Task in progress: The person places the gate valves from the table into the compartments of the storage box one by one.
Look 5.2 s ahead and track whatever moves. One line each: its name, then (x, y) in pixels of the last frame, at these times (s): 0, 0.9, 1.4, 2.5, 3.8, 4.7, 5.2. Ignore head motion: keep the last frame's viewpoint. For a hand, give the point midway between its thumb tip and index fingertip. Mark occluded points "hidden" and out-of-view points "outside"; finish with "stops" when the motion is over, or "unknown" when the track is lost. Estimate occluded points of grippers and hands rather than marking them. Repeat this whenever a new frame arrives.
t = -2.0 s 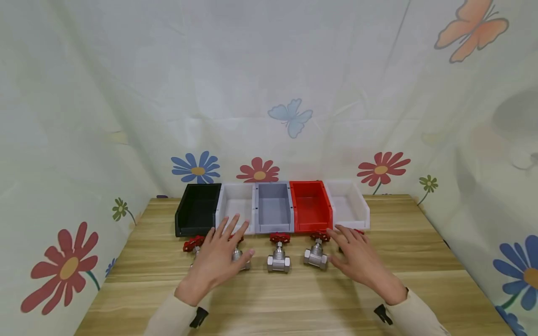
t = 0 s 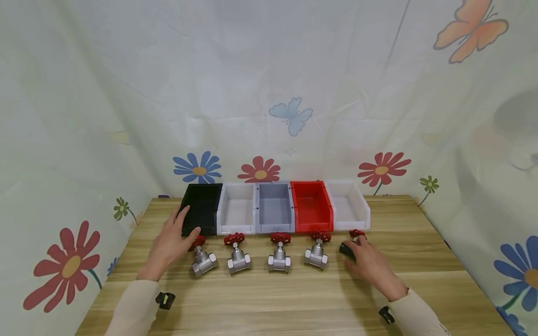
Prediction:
black gate valve with red handwheel: (352, 246) (353, 246) (352, 245) (352, 244) (355, 235) (356, 216) (354, 210)
left hand: (191, 215) (180, 216) stops
right hand: (337, 249) (339, 249) (340, 248) (340, 248) (344, 239) (346, 222) (344, 215)

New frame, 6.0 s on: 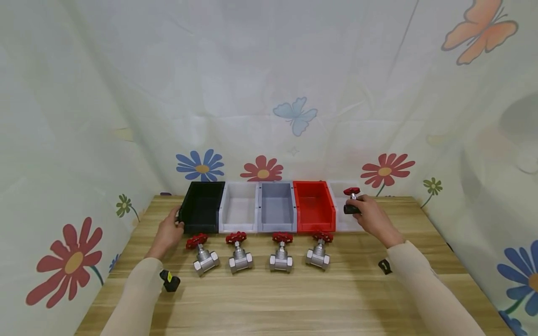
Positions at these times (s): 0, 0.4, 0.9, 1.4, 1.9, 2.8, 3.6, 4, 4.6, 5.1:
black gate valve with red handwheel: (352, 203) (350, 206) (347, 208) (346, 209) stops
right hand: (343, 208) (341, 210) (338, 211) (336, 212) (335, 213) (337, 208) (327, 214) (324, 219) (317, 232) (310, 248)

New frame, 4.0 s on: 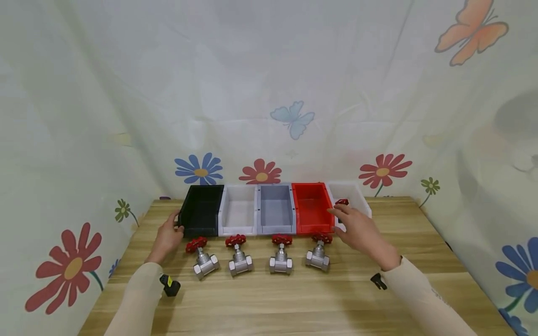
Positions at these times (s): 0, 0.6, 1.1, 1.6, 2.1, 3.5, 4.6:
right hand: (323, 220) (316, 233) (310, 249) (308, 253) (308, 256) stops

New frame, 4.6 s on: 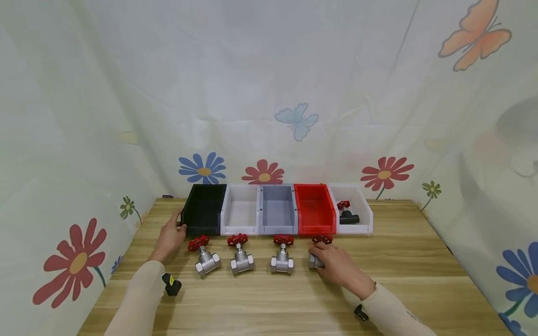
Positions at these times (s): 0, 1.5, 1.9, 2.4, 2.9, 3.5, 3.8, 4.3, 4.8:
silver gate valve with red handwheel: (319, 255) (320, 236) (320, 232) (322, 223) (322, 215) (321, 210) (318, 208) (316, 207) (314, 207)
right hand: (307, 257) (309, 241) (310, 238) (311, 231) (311, 223) (310, 217) (308, 214) stops

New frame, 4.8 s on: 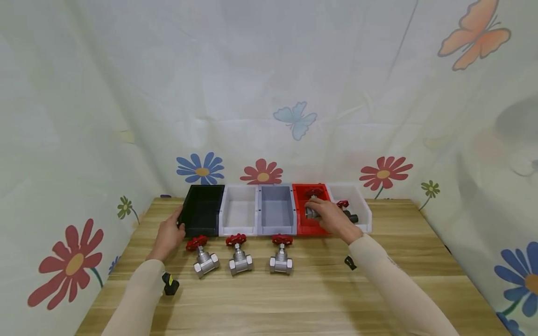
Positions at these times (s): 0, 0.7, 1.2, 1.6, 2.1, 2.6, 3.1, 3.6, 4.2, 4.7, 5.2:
right hand: (304, 211) (299, 211) (300, 212) (301, 212) (301, 212) (300, 213) (298, 212) (296, 210) (288, 214) (281, 225) (276, 236)

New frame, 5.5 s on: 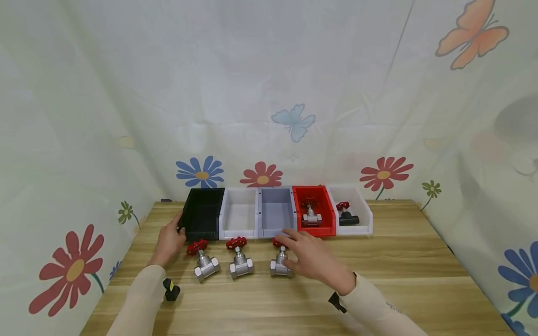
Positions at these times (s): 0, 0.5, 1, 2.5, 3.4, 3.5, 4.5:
silver gate valve with red handwheel: (282, 259) (282, 259) (282, 259) (280, 259) (280, 259) (280, 259) (280, 242)
right hand: (274, 249) (271, 255) (267, 262) (268, 265) (270, 264) (270, 264) (272, 252)

